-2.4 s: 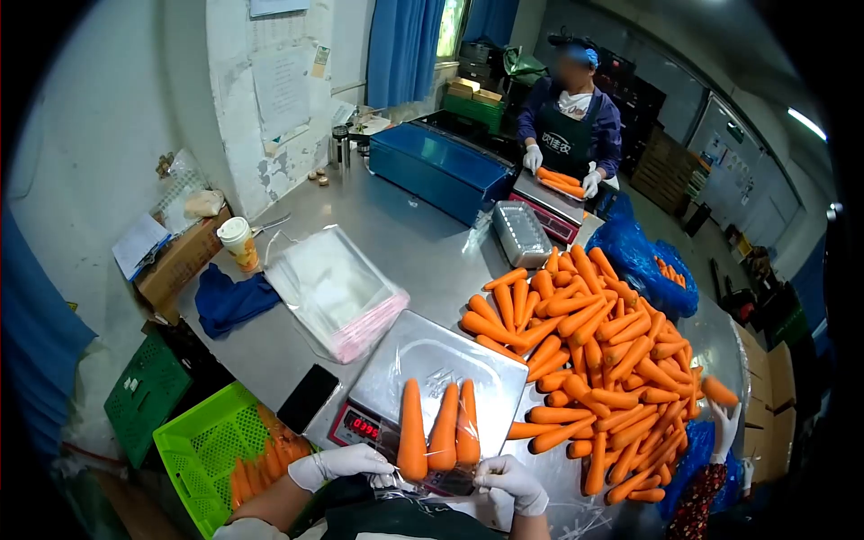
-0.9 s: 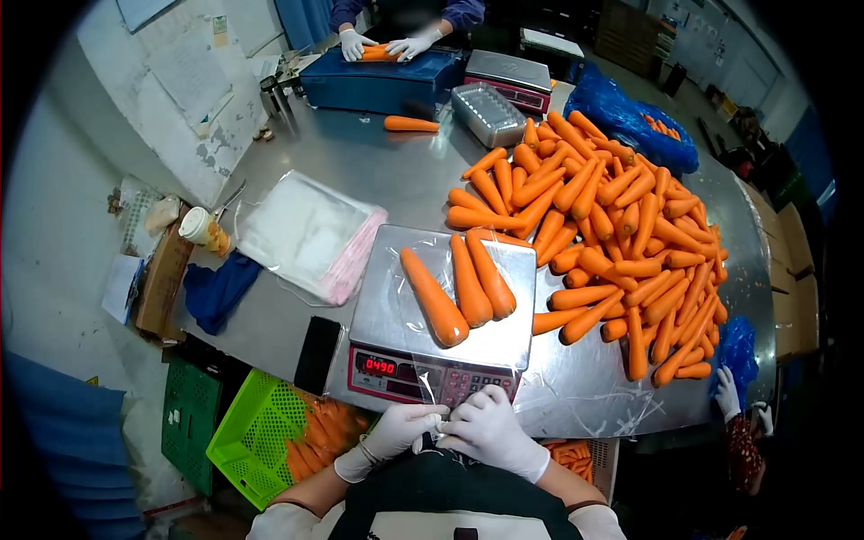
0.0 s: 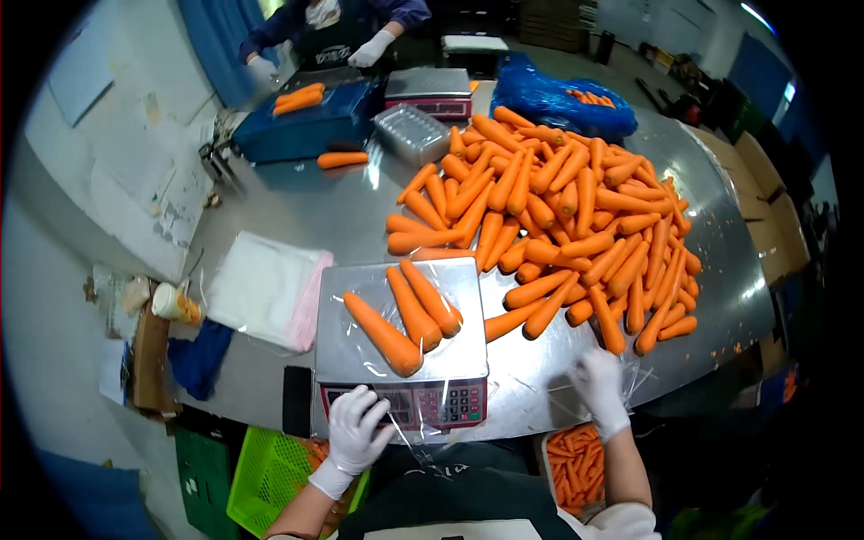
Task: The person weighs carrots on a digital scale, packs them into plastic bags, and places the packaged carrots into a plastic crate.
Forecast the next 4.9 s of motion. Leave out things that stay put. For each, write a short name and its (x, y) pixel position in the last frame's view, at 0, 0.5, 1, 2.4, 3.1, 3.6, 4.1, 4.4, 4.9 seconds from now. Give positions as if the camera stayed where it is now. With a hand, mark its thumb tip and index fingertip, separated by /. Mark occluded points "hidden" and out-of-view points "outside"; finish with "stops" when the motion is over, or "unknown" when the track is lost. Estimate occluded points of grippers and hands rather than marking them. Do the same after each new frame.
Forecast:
clear bag of three carrots: (404, 317) (475, 341) (472, 365) (353, 414) (258, 465) (285, 451) (307, 456) hidden hidden
left hand: (392, 426)/(386, 403) (358, 391)/(363, 396) (370, 410)/(377, 419) (395, 483)/(395, 474) (270, 463)/(272, 462) (294, 451)/(294, 448) (242, 419)/(239, 414) (247, 330)/(245, 328) (246, 270)/(248, 275)
right hand: (571, 375)/(579, 365) (476, 342)/(481, 344) (485, 356)/(484, 361) (359, 404)/(355, 376) (373, 433)/(367, 441) (382, 429)/(378, 433) (390, 428)/(383, 430) (396, 430)/(387, 428) (436, 423)/(423, 425)

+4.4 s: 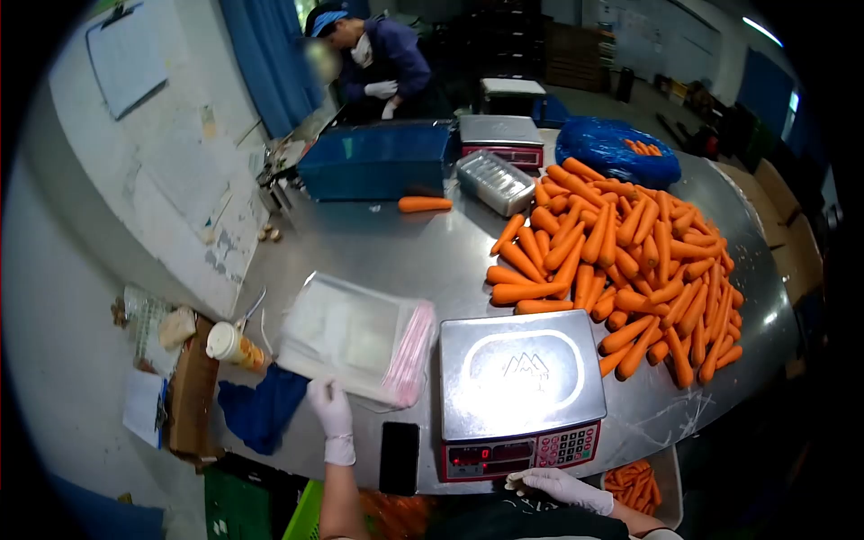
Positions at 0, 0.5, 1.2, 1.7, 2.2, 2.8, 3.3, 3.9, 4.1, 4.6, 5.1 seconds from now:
clear plastic bag: hidden (369, 333) (557, 370) (559, 367) (545, 369) (543, 375) (539, 378) (533, 379) (538, 378) (522, 388) (520, 384)
carrot: (637, 350) (637, 350) (642, 351) (611, 407) (530, 391) (530, 396) (521, 409) (518, 410) (523, 408) (516, 409) (509, 404)
carrot: (625, 335) (625, 335) (625, 335) (625, 335) (612, 339) (622, 364) (529, 377) (524, 382) (527, 373) (525, 361) (529, 361)
carrot: (613, 360) (613, 360) (613, 360) (613, 360) (613, 360) (614, 360) (615, 359) (651, 370) (582, 389) (512, 380) (512, 378)
left hand: (337, 384)/(333, 381) (342, 319)/(346, 324) (566, 400)/(562, 396) (570, 399)/(570, 400) (568, 384)/(566, 382) (563, 382)/(561, 377) (555, 380)/(557, 374) (550, 385)/(549, 378) (557, 388)/(556, 382) (540, 459)/(545, 459) (540, 437)/(550, 444)
right hand: (525, 476)/(510, 477) (563, 464)/(545, 468) (637, 375)/(636, 362) (642, 414)/(634, 392) (612, 343)/(606, 339) (636, 371)/(651, 337) (599, 369)/(593, 347) (662, 376)/(683, 342) (591, 402)/(608, 367) (609, 394)/(604, 391) (580, 369)/(572, 354)

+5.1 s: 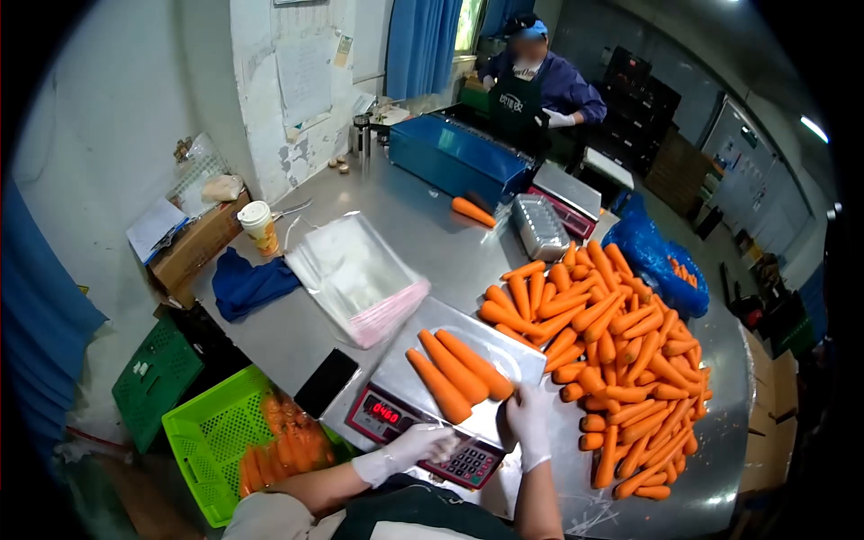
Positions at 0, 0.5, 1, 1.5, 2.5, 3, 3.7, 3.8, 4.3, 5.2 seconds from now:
clear plastic bag: (458, 377) (449, 417) (457, 380) (470, 372) (470, 377) (471, 372) (471, 381) (470, 381) (460, 398) (445, 424)
carrot: (440, 387) (425, 417) (436, 367) (451, 354) (447, 362) (447, 362) (447, 371) (446, 370) (435, 397) hidden
carrot: (477, 364) (471, 426) (477, 381) (493, 355) (491, 368) (491, 368) (491, 383) (490, 383) (485, 401) hidden
carrot: (455, 369) (451, 414) (457, 376) (473, 356) (471, 365) (471, 365) (470, 378) (469, 378) (461, 398) hidden
left hand: (447, 430)/(451, 443) (406, 442)/(403, 458) (417, 416)/(424, 427) (426, 447)/(425, 462) (414, 439)/(414, 424) (418, 434)/(420, 427) (415, 432)/(417, 423) (418, 428)/(417, 421) (415, 412)/(412, 428) (470, 478)/(467, 477)
right hand: (514, 398)/(514, 381) (489, 460)/(491, 463) (509, 437)/(500, 442) (539, 456)/(536, 461) (592, 493)/(600, 501) (504, 434)/(511, 427) (505, 442)/(511, 441) (510, 434)/(511, 436) (510, 414)/(506, 432) (481, 421)/(440, 415)

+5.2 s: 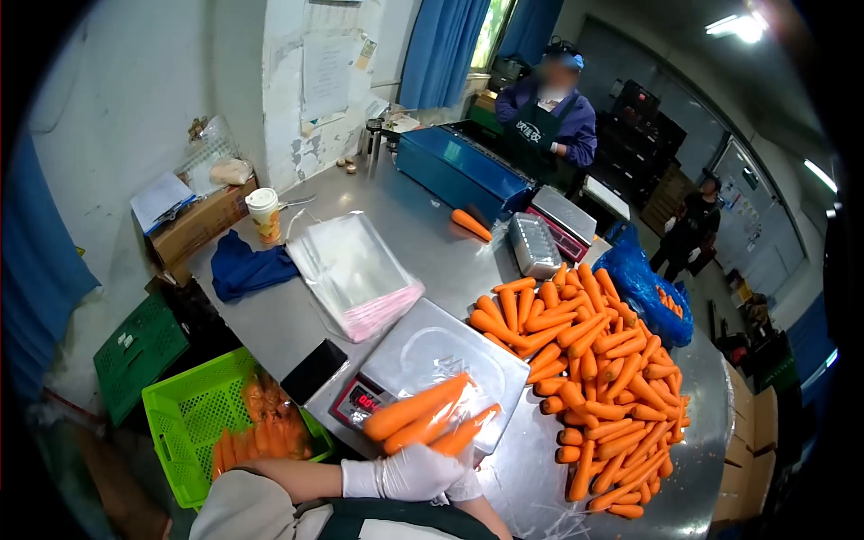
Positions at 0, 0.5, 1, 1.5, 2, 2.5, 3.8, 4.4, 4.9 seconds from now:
clear plastic bag: (432, 416) (313, 384) (214, 396) (198, 356) hidden hidden hidden hidden hidden
clear plastic bag: hidden hidden hidden hidden (360, 277) (372, 290) (472, 379) (480, 387) (478, 383)
carrot: (582, 468) (582, 468) (582, 468) (582, 468) (582, 468) (582, 468) (576, 467) outside hidden
left hand: (452, 472)/(448, 470) (292, 394)/(296, 393) (212, 399)/(213, 400) (238, 310)/(234, 305) (366, 296)/(362, 293) (350, 279)/(350, 282) (455, 408)/(455, 402) stops
right hand: (466, 418)/(426, 409) (403, 395)/(360, 397) (360, 417)/(342, 426) (358, 420)/(346, 430) (360, 414)/(347, 416) (398, 443)/(378, 436) (568, 489)/(582, 487) outside (597, 478)/(617, 482)

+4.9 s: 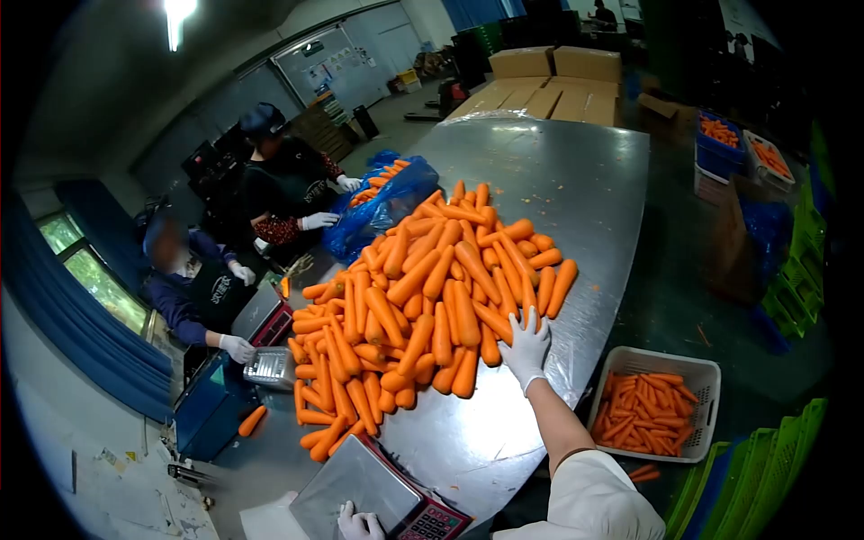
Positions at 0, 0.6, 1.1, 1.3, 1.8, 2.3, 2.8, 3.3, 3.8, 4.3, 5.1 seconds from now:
clear plastic bag: (348, 497) (355, 487) (349, 493) (349, 493) (343, 493) (344, 501) (337, 509) (329, 508) (337, 506) (338, 511) (331, 527)
carrot: (545, 290) (598, 328) hidden hidden hidden hidden hidden hidden hidden hidden hidden
carrot: (529, 304) (568, 340) (591, 330) (495, 316) (479, 335) (449, 422) (385, 503) (389, 508) (357, 516) (364, 520) (335, 532)
carrot: (489, 342) (489, 342) (489, 342) (488, 339) (465, 336) (419, 408) (367, 479) (369, 487) (336, 507) (335, 507) (323, 515)
carrot: hidden hidden hidden hidden hidden hidden hidden hidden hidden (416, 347) (376, 534)
left hand: (367, 515)/(364, 516) (369, 515)/(365, 515) (367, 516)/(364, 516) (368, 516)/(365, 517) (366, 516)/(364, 516) (373, 519)/(366, 520) (357, 517)/(351, 515) (355, 514)/(353, 515) (355, 515)/(351, 514) (342, 518)/(340, 517) (345, 532)/(336, 530)
right hand: (502, 345)/(514, 317) (611, 345)/(588, 348) (583, 340)/(579, 336) (487, 342)/(493, 334) (481, 344)/(469, 341) (458, 441)/(450, 432) (408, 496)/(392, 486) (409, 501)/(395, 488) (374, 403)/(374, 401) (418, 348)/(403, 340) (369, 519)/(355, 509)

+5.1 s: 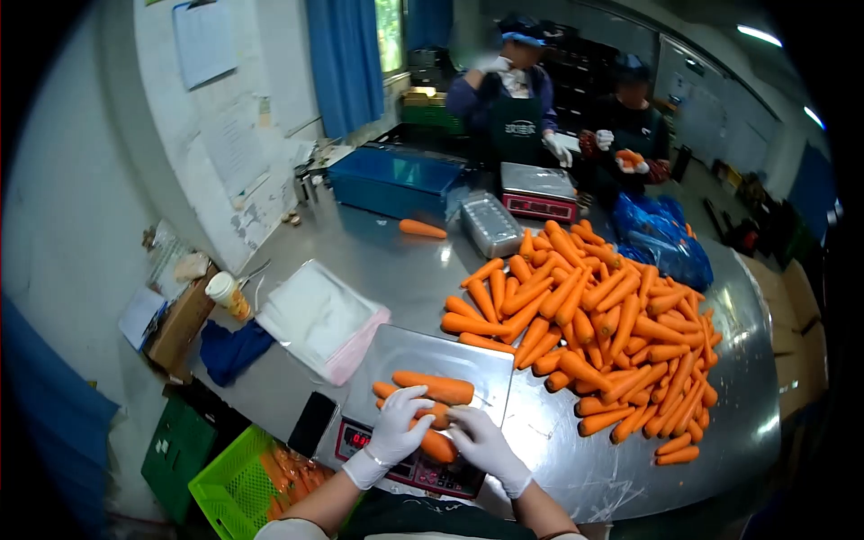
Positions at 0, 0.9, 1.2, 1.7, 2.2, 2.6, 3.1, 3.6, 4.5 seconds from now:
clear plastic bag: (424, 402) (434, 411) (435, 411) (438, 385) (452, 365) (456, 402) stops
carrot: (412, 404) (436, 400) (434, 399) (439, 367) (457, 340) (457, 380) stops
carrot: (433, 387) (456, 396) (459, 398) (466, 373) (477, 339) (480, 376) stops
carrot: (427, 437) (415, 428) (418, 428) (421, 382) (436, 343) (437, 389) stops
left hand: (427, 418)/(425, 409) (408, 446)/(403, 453) (410, 456)/(414, 465) (388, 422)/(386, 434) (400, 409)/(401, 419) (421, 488)/(415, 492) (419, 488)/(415, 493) unknown
right hand: (455, 431)/(457, 411) (486, 438)/(494, 427) (487, 433)/(489, 443) (487, 451)/(483, 459) (497, 424)/(490, 427) (512, 481)/(518, 472) (436, 508)/(446, 509) (456, 501)/(450, 485) (468, 487)/(467, 460)

